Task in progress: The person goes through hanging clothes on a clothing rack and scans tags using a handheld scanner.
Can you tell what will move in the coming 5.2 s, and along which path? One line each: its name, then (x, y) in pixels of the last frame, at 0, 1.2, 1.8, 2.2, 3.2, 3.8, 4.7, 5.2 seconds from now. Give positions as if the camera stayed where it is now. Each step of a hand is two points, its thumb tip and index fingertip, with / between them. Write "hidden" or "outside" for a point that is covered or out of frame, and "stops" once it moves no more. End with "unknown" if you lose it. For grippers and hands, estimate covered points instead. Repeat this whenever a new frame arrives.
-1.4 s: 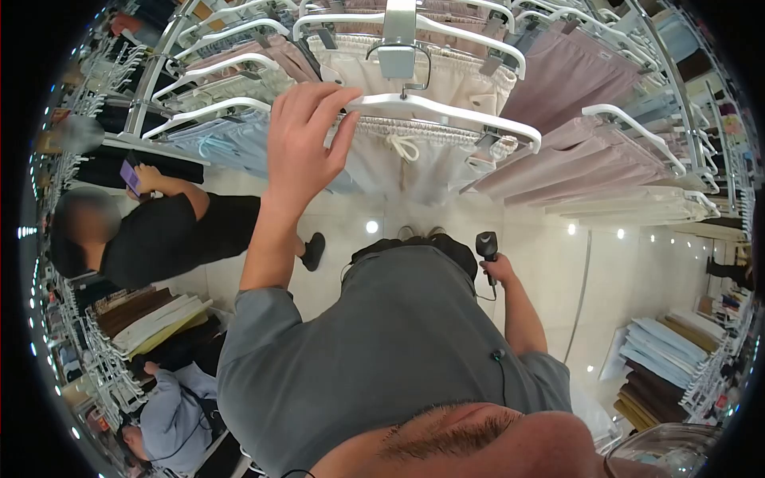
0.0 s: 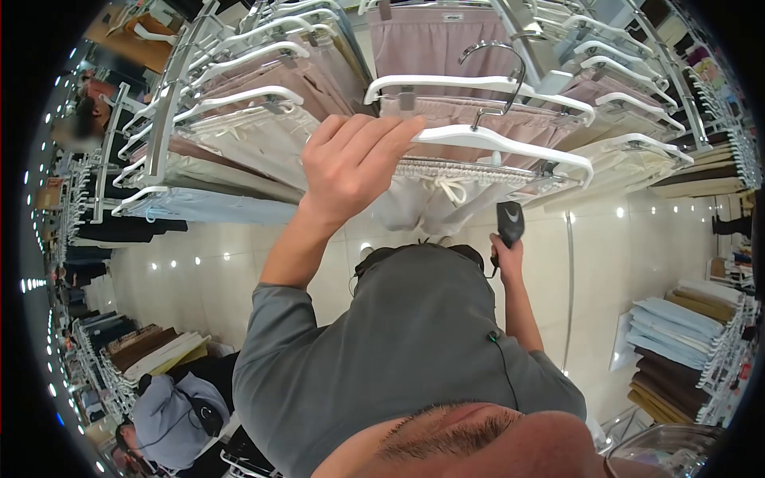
black handheld barcode scanner: (510, 222) (514, 199) (494, 205) (460, 211) (307, 227) (302, 216) (316, 253) (359, 249)
white drawstring pants on hanger: (454, 185) (471, 158) stops
pink pants on hanger: (478, 114) (463, 107) (457, 108) (438, 115) (263, 181) (253, 181) (267, 175) (267, 175)
left hand: (396, 135)/(414, 120) (457, 89)/(450, 77) (481, 84)/(465, 71) (387, 108)/(377, 102) (178, 172)/(172, 170) (181, 169)/(175, 164) (329, 264)/(332, 250) (370, 265)/(374, 249)
right hand: (491, 237)/(494, 238) (491, 220)/(493, 204) (475, 230)/(477, 210) (443, 238)/(447, 218) (298, 251)/(301, 253) (290, 235)/(297, 241) (310, 273)/(308, 259) (345, 267)/(350, 258)

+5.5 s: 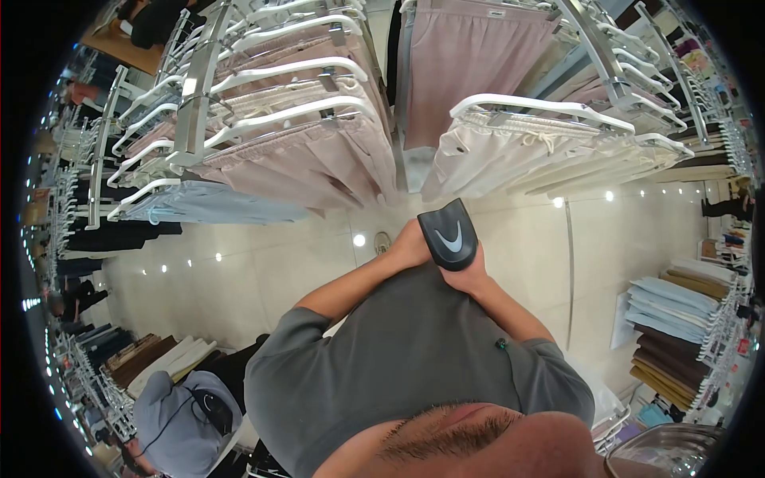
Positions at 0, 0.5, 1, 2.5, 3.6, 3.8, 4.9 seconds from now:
black handheld barcode scanner: (448, 234) (537, 237) (558, 238) (535, 194) (512, 177) (512, 177) (493, 198)
white drawstring pants on hanger: (508, 146) (508, 146) (526, 145) (493, 115) (517, 124) (517, 124) (482, 126)
left hand: (449, 241)/(452, 226) (528, 189)/(537, 175) (590, 139)/(584, 106) (558, 62)/(542, 46) (556, 82)/(544, 68) (556, 81)/(544, 65) (530, 77)/(497, 83)
right hand: (432, 255)/(435, 241) (506, 249)/(508, 235) (535, 250)/(540, 233) (526, 215)/(526, 204) (503, 194)/(504, 188) (503, 195)/(504, 188) (485, 220)/(486, 210)

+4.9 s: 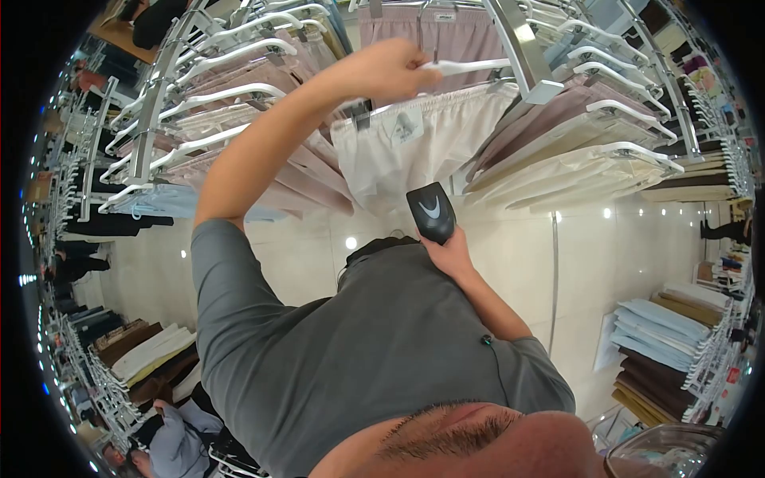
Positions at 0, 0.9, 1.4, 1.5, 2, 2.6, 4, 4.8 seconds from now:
black handheld barcode scanner: (432, 212) (540, 218) (559, 209) (561, 207) (540, 217) (522, 216) (592, 212) (589, 212)
white drawstring pants on hanger: (412, 137) (472, 136) (504, 86) (505, 88) (490, 98) (467, 95) stops
cream zip-pocket pants on hanger: (568, 179) (568, 179) (568, 179) (568, 179) (568, 179) (568, 179) (616, 177) (612, 179)
left hand: (442, 81)/(409, 91) (486, 84)/(491, 91) (505, 14)/(511, 25) (499, 20)/(504, 30) (479, 35)/(484, 38) (464, 196)/(465, 196) (646, 158)/(652, 150) (636, 160)/(641, 154)
right hand: (420, 234)/(423, 224) (511, 220)/(517, 217) (535, 220)/(541, 208) (540, 220)/(544, 206) (524, 242)/(528, 214) (503, 240)/(508, 219) (595, 233)/(591, 215) (594, 232)/(588, 212)

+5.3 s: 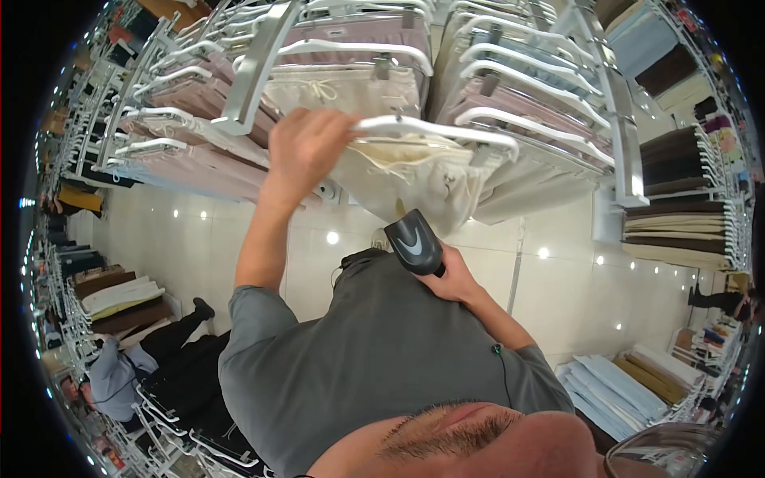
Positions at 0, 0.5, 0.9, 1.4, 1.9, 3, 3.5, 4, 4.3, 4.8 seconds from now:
black handheld barcode scanner: (414, 243) (370, 222) (375, 161) (379, 80) (359, 74) (562, 272) (636, 275) (620, 228) (598, 240) (406, 217)
white drawstring pants on hanger: (347, 93) (347, 93) (347, 93) (315, 85) (355, 81) (471, 224) (516, 232) (503, 197) (493, 193) (514, 201)
cream zip-pocket pants on hanger: (412, 173) (325, 154) (307, 150) (316, 149) stops
left hand: (351, 134)/(353, 120) (253, 110)/(248, 97) (254, 105)/(249, 94) (292, 55)/(297, 44) (282, 59)/(300, 40) (466, 197)/(487, 178) (537, 202)/(541, 189) (525, 170)/(524, 153) (471, 162)/(477, 149) (292, 136)/(304, 122)
right hand: (415, 270)/(414, 242) (362, 260)/(362, 217) (349, 196)/(353, 168) (349, 99)/(361, 62) (322, 96)/(348, 53) (529, 281)/(554, 228) (612, 275)/(631, 232) (602, 231)/(613, 194) (579, 234)/(590, 207) (387, 245)/(393, 236)

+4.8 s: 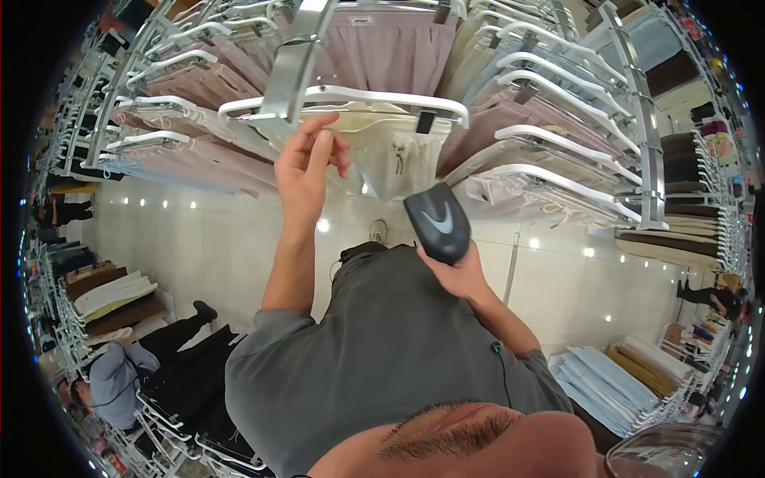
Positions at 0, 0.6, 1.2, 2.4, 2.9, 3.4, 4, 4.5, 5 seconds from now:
black handheld barcode scanner: (438, 222) (376, 205) (375, 176) (472, 246) (578, 301) (587, 314) (539, 338) (502, 357) (503, 370)
white drawstring pants on hanger: (532, 200) (532, 200) (532, 200) (532, 200) (550, 203) (545, 209) (508, 235) (461, 257) (414, 266)
cream zip-pocket pants on hanger: (382, 149) (352, 141) (364, 97) (367, 110) stops
left hand: (325, 134)/(337, 119) (311, 97)/(336, 87) (326, 46)/(348, 39) (479, 263)/(490, 252) (602, 231)/(611, 207) (605, 234)/(609, 192) (562, 266)/(565, 226) (495, 263)/(501, 244) (408, 244)/(418, 236)
right hand: (419, 250)/(424, 240) (359, 235)/(364, 223) (365, 214)/(367, 196) (470, 290)/(471, 244) (561, 340)/(559, 281) (579, 318)/(568, 318) (544, 362)/(512, 323) (489, 396)/(482, 350) (493, 405)/(488, 355)

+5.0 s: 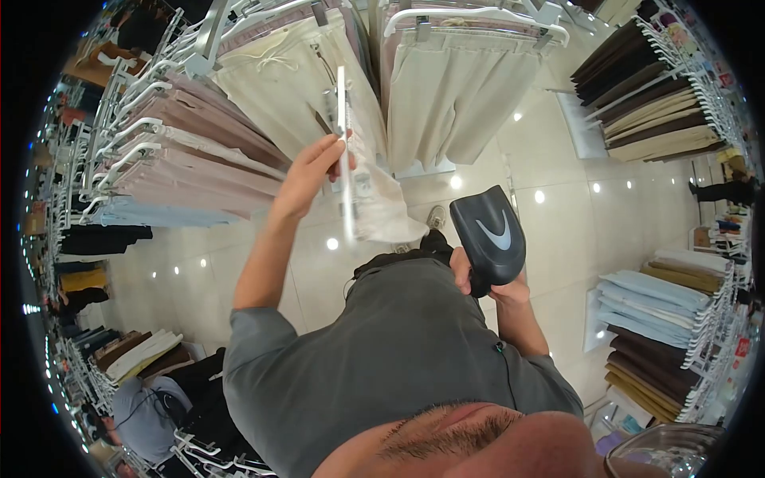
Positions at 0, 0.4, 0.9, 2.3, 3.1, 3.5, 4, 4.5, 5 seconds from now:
black handheld barcode scanner: (488, 237) (473, 232) (494, 171) (498, 131) (489, 128) (491, 128) (574, 132) (535, 130) (519, 147)
white drawstring pants on hanger: (373, 185) (358, 184) (448, 104) (493, 82) (493, 82) (493, 82) (493, 82) (506, 74) (488, 78)
left hand: (339, 142)/(351, 138) (337, 155)/(331, 147) (467, 30)/(457, 20) (468, 68)/(443, 64) (453, 72)/(446, 73) (450, 73)/(444, 75) (440, 76)/(433, 66) (484, 29)/(490, 13) (491, 36)/(480, 27)
right hand: (495, 286)/(464, 227) (483, 283)/(455, 240) (491, 214)/(474, 197) (495, 157)/(494, 142) (491, 154)/(488, 140) (493, 154)/(490, 140) (544, 143)/(549, 127) (512, 154)/(514, 146) (495, 171)/(503, 164)

